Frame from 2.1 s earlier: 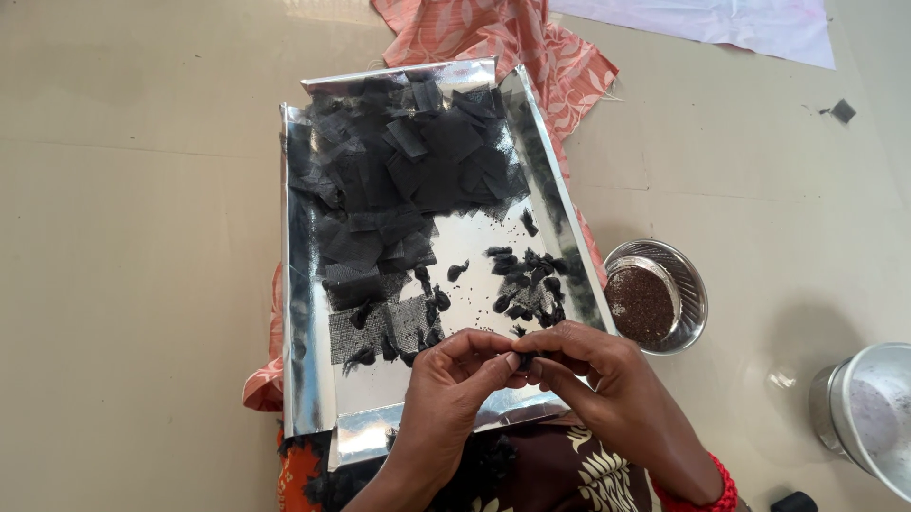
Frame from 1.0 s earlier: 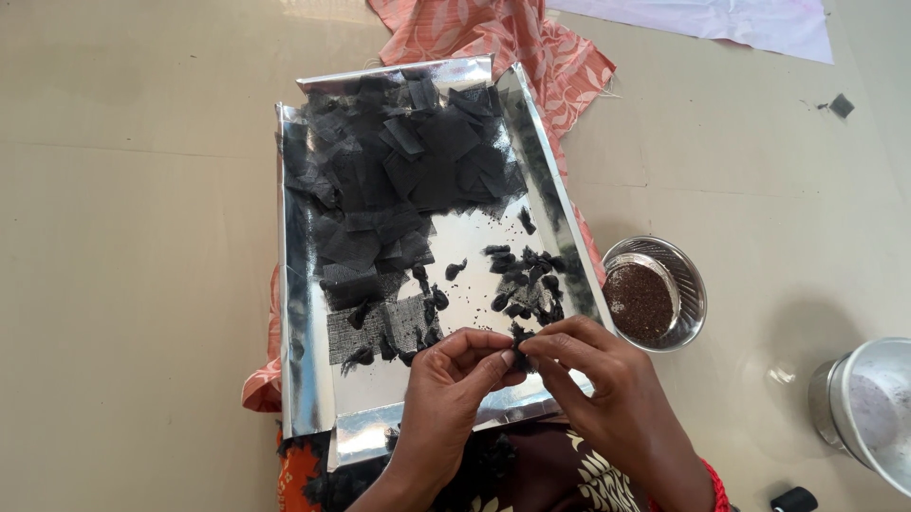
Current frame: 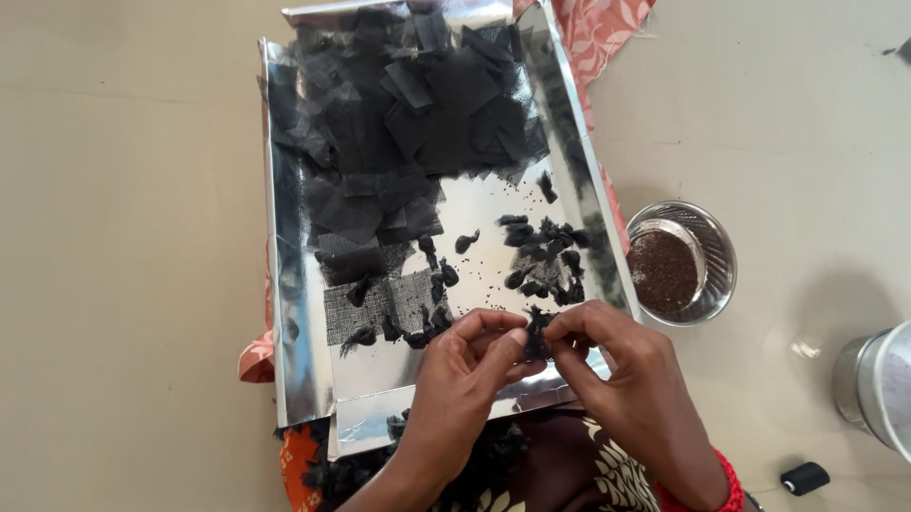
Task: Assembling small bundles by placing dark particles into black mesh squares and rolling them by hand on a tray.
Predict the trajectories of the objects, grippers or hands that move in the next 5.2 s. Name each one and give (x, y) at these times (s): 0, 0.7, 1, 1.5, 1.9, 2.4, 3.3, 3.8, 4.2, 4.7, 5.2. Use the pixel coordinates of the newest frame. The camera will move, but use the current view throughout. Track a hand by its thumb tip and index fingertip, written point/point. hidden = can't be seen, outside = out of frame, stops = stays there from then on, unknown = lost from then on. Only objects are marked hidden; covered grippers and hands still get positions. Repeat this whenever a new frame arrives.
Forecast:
small black mesh bundle: (537, 336) (529, 348) (528, 345) (532, 339) (535, 330) (532, 338) (544, 349) (552, 352) (542, 361) stops
left hand: (521, 338)/(529, 328) (518, 348)/(528, 334) (519, 349)/(529, 333) (525, 347)/(533, 327) (523, 340)/(528, 323) (517, 340)/(523, 328) (531, 348)/(536, 337) (543, 361)/(550, 342) (539, 361)/(541, 350) (557, 384)/(555, 366) (546, 374)/(541, 359)
right hand: (557, 349)/(554, 332) (558, 361)/(541, 345) (543, 363)/(538, 337) (548, 358)/(541, 340) (548, 357)/(549, 344) (721, 264)/(720, 257) (541, 380)/(534, 322) (571, 364)/(562, 346) (571, 389)/(537, 342) (578, 362)/(571, 349) (589, 395)/(552, 342)

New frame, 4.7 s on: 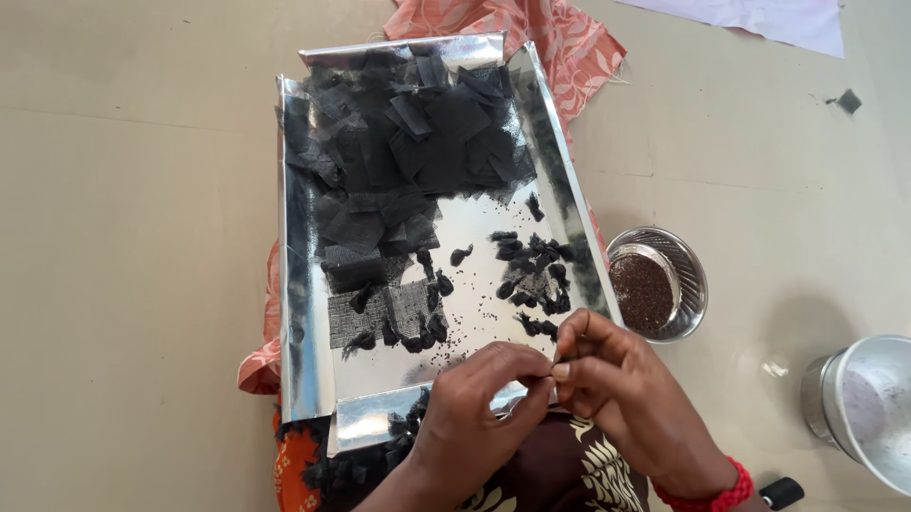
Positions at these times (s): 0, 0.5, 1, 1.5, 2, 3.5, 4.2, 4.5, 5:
small black mesh bundle: (531, 369) (530, 372) (529, 375) (544, 377) (544, 373) (453, 228) stops
small black mesh bundle: (360, 299) (360, 299) (360, 299) (360, 299) (360, 299) (345, 286) (460, 319) (493, 325) (504, 349)
left hand: (545, 387)/(543, 371) (534, 379)/(530, 365) (540, 386)/(530, 368) (538, 386)/(527, 365) (540, 389)/(533, 347) (353, 304)/(341, 286) (449, 330)/(454, 319) (496, 345)/(490, 322) (484, 343)/(494, 334)
right hand: (564, 368)/(557, 357) (575, 401)/(540, 349) (551, 372)/(547, 387) (565, 400)/(559, 373) (564, 369)/(559, 398) (479, 239)/(471, 221) (484, 325)/(467, 300) (511, 328)/(502, 321) (520, 345)/(519, 341)

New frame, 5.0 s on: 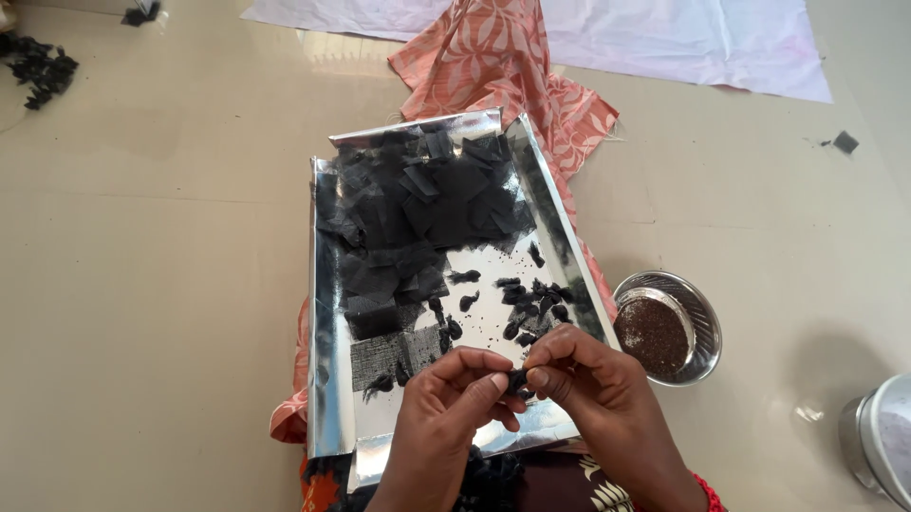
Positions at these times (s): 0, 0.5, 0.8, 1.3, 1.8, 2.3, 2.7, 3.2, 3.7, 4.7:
left hand: (499, 376)/(508, 368) (517, 387)/(517, 371) (507, 378)/(523, 372) (496, 372)/(510, 368) (512, 385)/(520, 375) (495, 371)/(509, 362) (508, 376)/(522, 367) (497, 369)/(513, 368) (504, 370)/(513, 371) (507, 374)/(507, 365)

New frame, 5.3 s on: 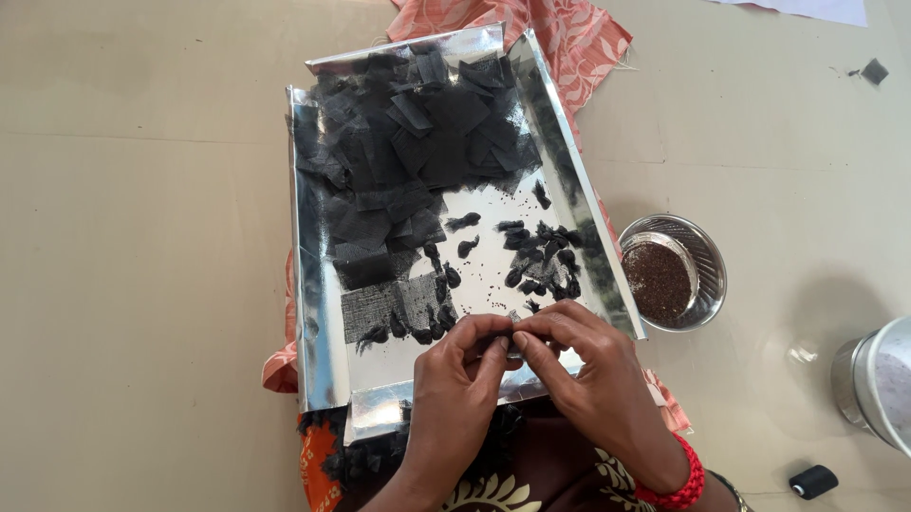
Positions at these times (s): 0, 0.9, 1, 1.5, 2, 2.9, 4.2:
left hand: (502, 339)/(513, 328) (508, 348)/(514, 327) (509, 348)/(515, 327) (510, 352)/(518, 333) (511, 349)/(518, 331) (505, 351)/(512, 332) (514, 355)/(524, 335)
right hand: (525, 341)/(519, 325) (525, 357)/(522, 334) (523, 356)/(521, 331) (528, 365)/(521, 346) (525, 355)/(529, 346) (712, 259)/(713, 252) (607, 312)/(608, 307)

